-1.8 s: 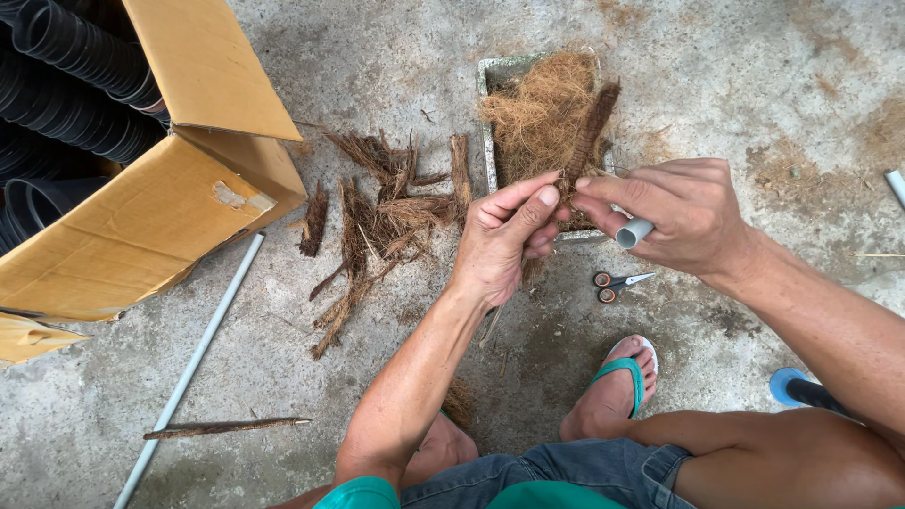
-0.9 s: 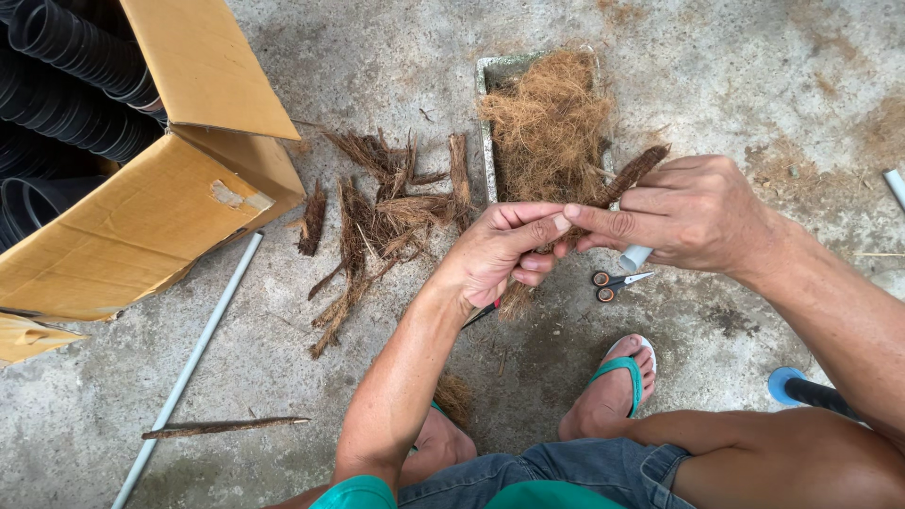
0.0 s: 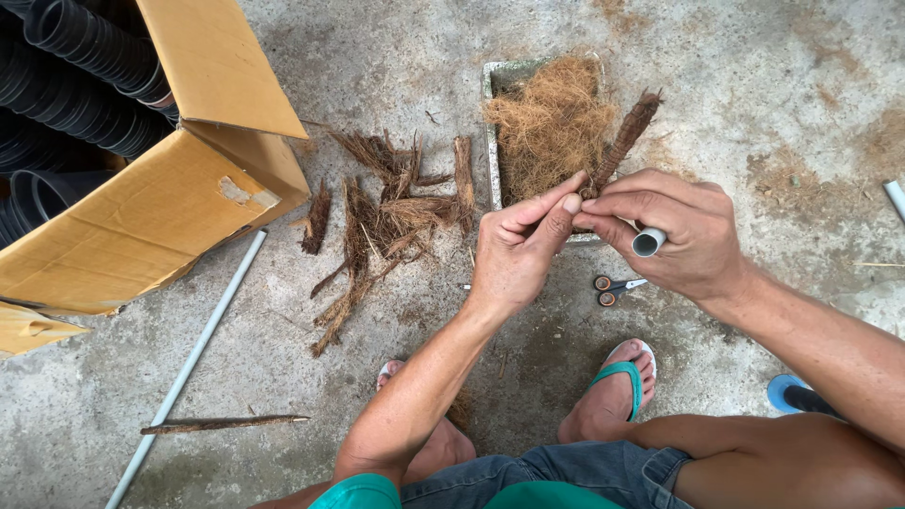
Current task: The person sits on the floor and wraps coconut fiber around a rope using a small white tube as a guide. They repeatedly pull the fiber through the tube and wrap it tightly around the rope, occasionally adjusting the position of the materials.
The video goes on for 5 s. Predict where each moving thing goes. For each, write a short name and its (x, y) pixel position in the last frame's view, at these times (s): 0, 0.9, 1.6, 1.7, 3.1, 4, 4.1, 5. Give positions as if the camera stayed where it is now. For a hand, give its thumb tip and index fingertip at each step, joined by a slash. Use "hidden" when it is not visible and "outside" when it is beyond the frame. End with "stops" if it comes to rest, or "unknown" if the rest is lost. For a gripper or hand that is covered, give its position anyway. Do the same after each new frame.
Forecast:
fiber-wrapped wooden stick: (611, 161) (613, 162) (613, 160) (607, 159) (572, 149) (548, 140) (564, 152) (636, 251)
short pale plastic tube: (648, 242) (676, 186) (641, 246) (631, 258) (604, 271) (579, 287) (577, 301) (669, 191)
left hand: (575, 207)/(582, 177) (581, 214)/(579, 174) (576, 212)/(578, 179) (572, 208)/(574, 179) (544, 193)/(554, 173) (528, 176)/(532, 157) (543, 188)/(543, 168) (596, 263)/(603, 246)
right hand: (582, 227)/(592, 209) (603, 198)/(604, 188) (594, 216)/(598, 202) (590, 221)/(594, 206) (605, 261)/(566, 207) (567, 266)/(594, 263) (574, 277)/(592, 272) (629, 214)/(663, 208)

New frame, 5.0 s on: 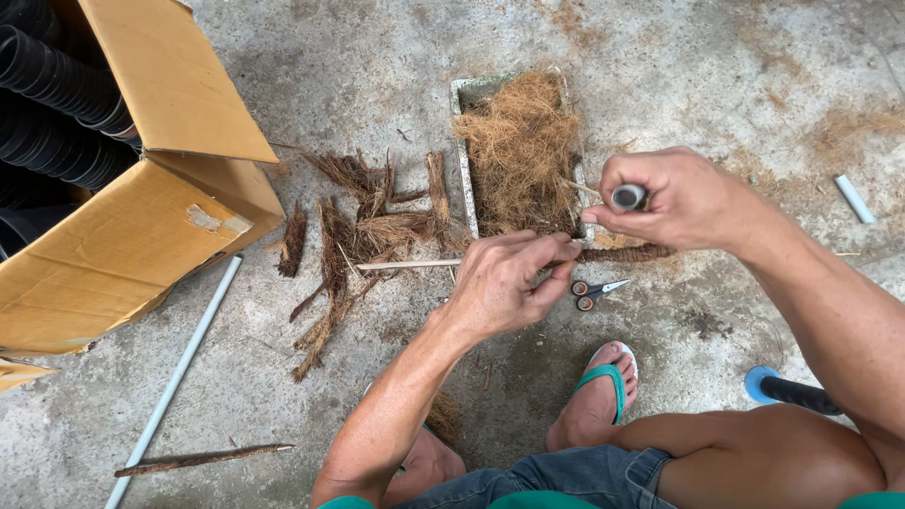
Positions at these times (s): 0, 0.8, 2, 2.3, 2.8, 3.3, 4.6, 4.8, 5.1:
fiber-wrapped wooden stick: (601, 256) (524, 166) (560, 199) (542, 183) (566, 183) (576, 168) (540, 136) (564, 162) (570, 242)
short pale plastic tube: (628, 198) (546, 279) (592, 196) (598, 199) (620, 200) (609, 198) (554, 270) (552, 287) (601, 249)
left hand: (565, 270)/(570, 254) (503, 195)/(503, 188) (528, 229)/(530, 221) (518, 213)/(518, 208) (535, 215)/(537, 207) (539, 203)/(542, 199) (518, 176)/(515, 174) (537, 201)/(535, 192) (559, 245)/(558, 248)
right hand: (594, 222)/(624, 214) (538, 277)/(559, 264) (561, 215)/(563, 229) (561, 212)/(589, 224) (573, 215)/(592, 217) (559, 208)/(594, 202) (533, 260)/(567, 252) (561, 259)/(566, 259) (590, 241)/(600, 240)

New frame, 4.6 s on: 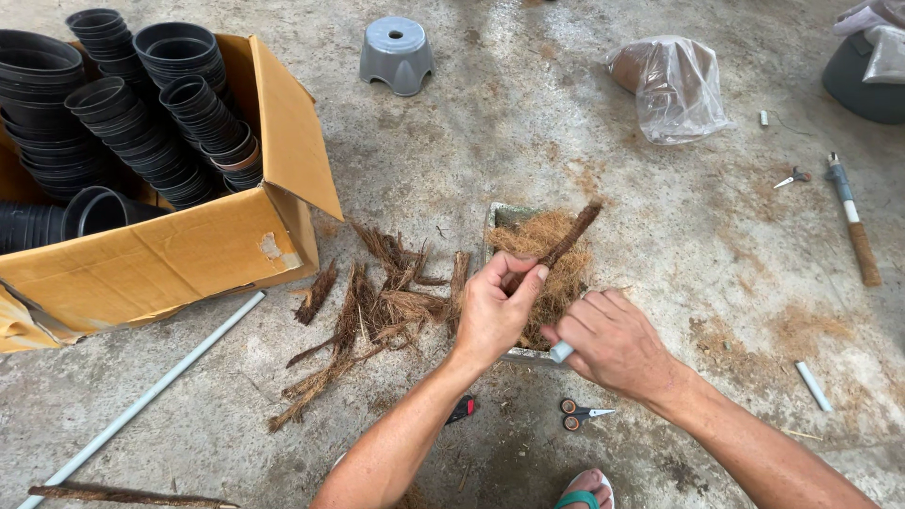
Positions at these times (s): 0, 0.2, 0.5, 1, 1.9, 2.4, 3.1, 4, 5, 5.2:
fiber-wrapped wooden stick: (559, 250) (577, 269) (574, 333) (611, 328) (558, 264) (570, 312) (569, 276) (566, 340) (556, 289) (558, 321)
short pale plastic tube: (561, 351) (556, 367) (597, 344) (618, 295) (573, 357) (569, 372) (599, 299) (586, 343) (550, 375) (553, 374)
left hand: (539, 276)/(535, 275) (553, 294)/(552, 288) (565, 334)/(563, 337) (572, 344)/(575, 338) (539, 291)/(535, 288) (543, 319)/(545, 321) (545, 300)/(542, 296) (558, 346)/(557, 353) (535, 303)/(532, 306) (536, 333)/(539, 336)
right hand: (545, 340)/(573, 338) (565, 345)/(572, 344) (588, 337)/(598, 335) (599, 324)/(615, 323) (555, 347)/(583, 347) (576, 346)/(584, 349) (568, 311)/(588, 325) (575, 335)/(588, 339) (554, 371)/(563, 358) (562, 364)/(565, 355)

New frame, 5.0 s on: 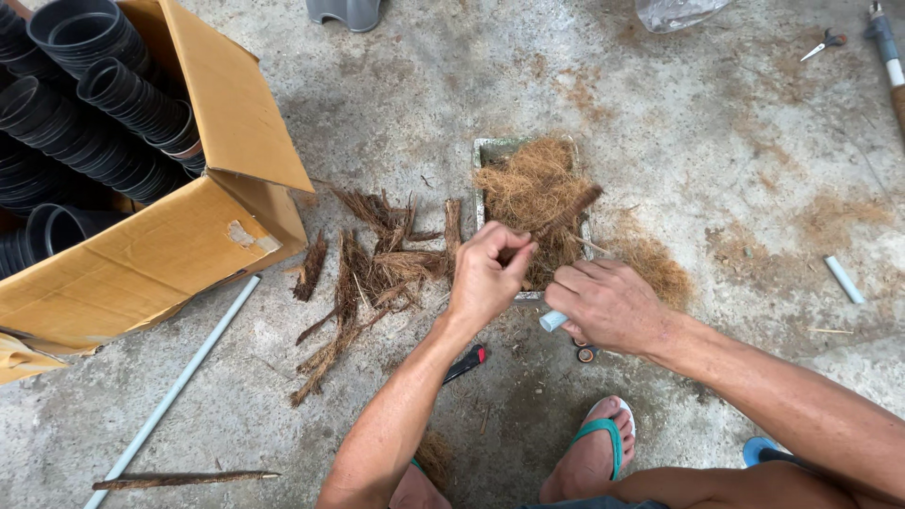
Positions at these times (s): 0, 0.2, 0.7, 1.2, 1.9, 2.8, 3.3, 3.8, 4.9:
fiber-wrapped wooden stick: (553, 225) (559, 258) (594, 271) (538, 208) (595, 288) (546, 219) (584, 299) (532, 195) (577, 171)
short pale plastic tube: (553, 320) (556, 317) (599, 237) (556, 305) (606, 238) (542, 310) (583, 247) (556, 252) (572, 155)
left hand: (531, 244)/(528, 247) (536, 274)/(539, 277) (556, 291)/(554, 287) (517, 239)/(513, 238) (563, 296)/(560, 298) (523, 248)/(520, 250) (548, 305)/(544, 300) (517, 231)/(507, 221) (539, 219)/(524, 173)
right hand: (557, 314)/(566, 300) (566, 305)/(567, 296) (573, 265)/(600, 266) (539, 305)/(565, 301) (575, 263)/(600, 257) (544, 306)/(557, 296) (558, 280)/(586, 271) (523, 266)/(552, 270) (565, 183)/(569, 190)

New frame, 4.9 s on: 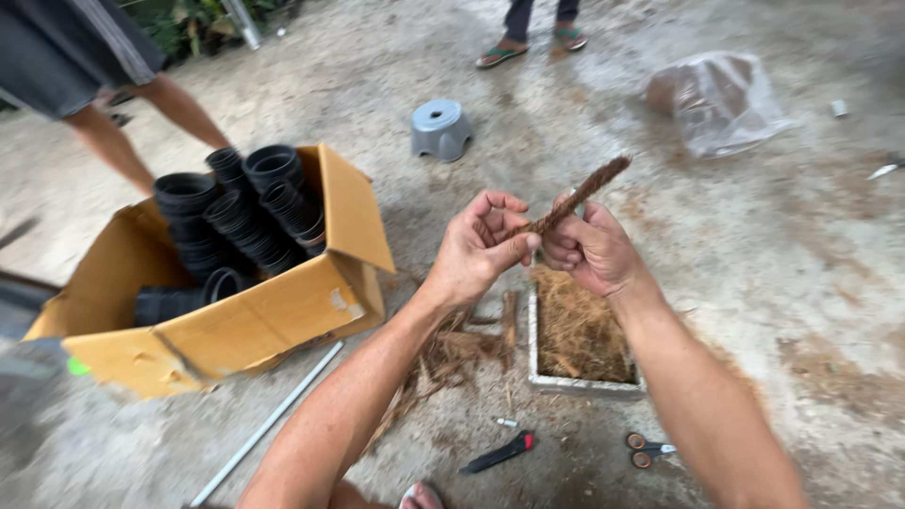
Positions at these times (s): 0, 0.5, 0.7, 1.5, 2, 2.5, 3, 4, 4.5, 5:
fiber-wrapped wooden stick: (563, 209) (559, 225) (551, 236) (523, 264) (511, 256) (529, 277) (528, 262) (530, 269) (535, 271) (537, 268)
short pale plastic tube: (563, 201) (567, 278) (576, 274) (547, 282) (535, 279) (554, 298) (557, 282) (561, 285) (574, 279) (574, 280)
left hand: (531, 239)/(523, 209) (535, 251)/(529, 232) (528, 262)/(523, 253) (497, 302)/(497, 282) (489, 300)/(492, 289) (508, 306)/(511, 305) (499, 292)/(504, 285) (494, 287)/(501, 280) (493, 295)/(507, 289) (498, 297)/(503, 295)
right hand: (557, 220)/(565, 227) (542, 279)/(559, 291) (545, 266)/(556, 264) (515, 282)/(509, 276) (502, 277)/(494, 274) (524, 291)/(513, 284) (529, 271)/(516, 269) (536, 277)/(523, 279) (552, 270)/(537, 269) (550, 270)/(543, 274)

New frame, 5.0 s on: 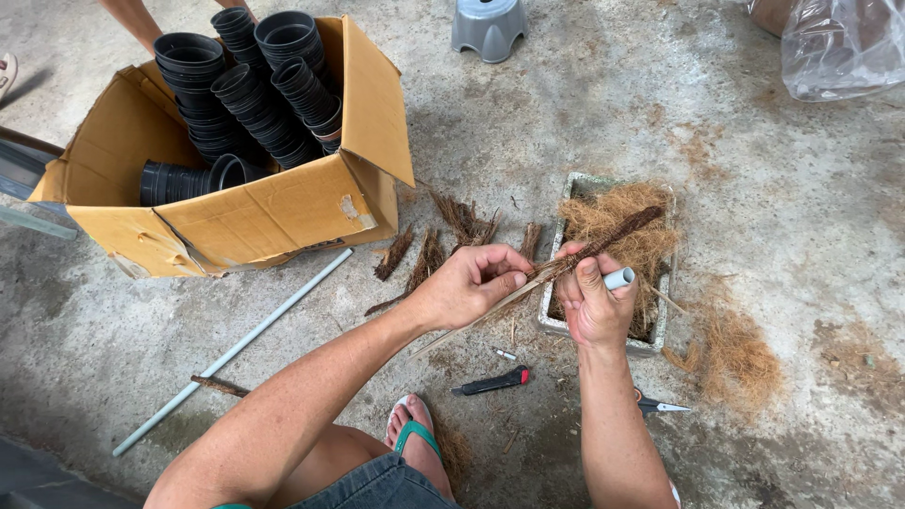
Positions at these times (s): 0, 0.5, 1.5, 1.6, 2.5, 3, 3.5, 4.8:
fiber-wrapped wooden stick: (577, 257) (584, 252) (568, 270) (568, 269) (567, 250) (520, 217) (535, 225) (553, 257)
short pale plastic tube: (618, 279) (625, 278) (611, 292) (612, 293) (602, 286) (552, 291) (590, 300) (585, 287)
left hand: (524, 283)/(530, 281) (514, 279)/(541, 263) (537, 274)/(547, 302) (538, 274)/(547, 305) (541, 276)/(532, 297) (505, 241)/(497, 255) (512, 247)/(513, 247) (523, 291)/(521, 255)
right hand: (591, 262)/(583, 264) (596, 258)/(581, 252) (577, 277)/(563, 264) (578, 278)/(564, 265) (586, 276)/(574, 261) (522, 273)/(534, 297) (566, 264)/(569, 253) (542, 273)/(534, 263)

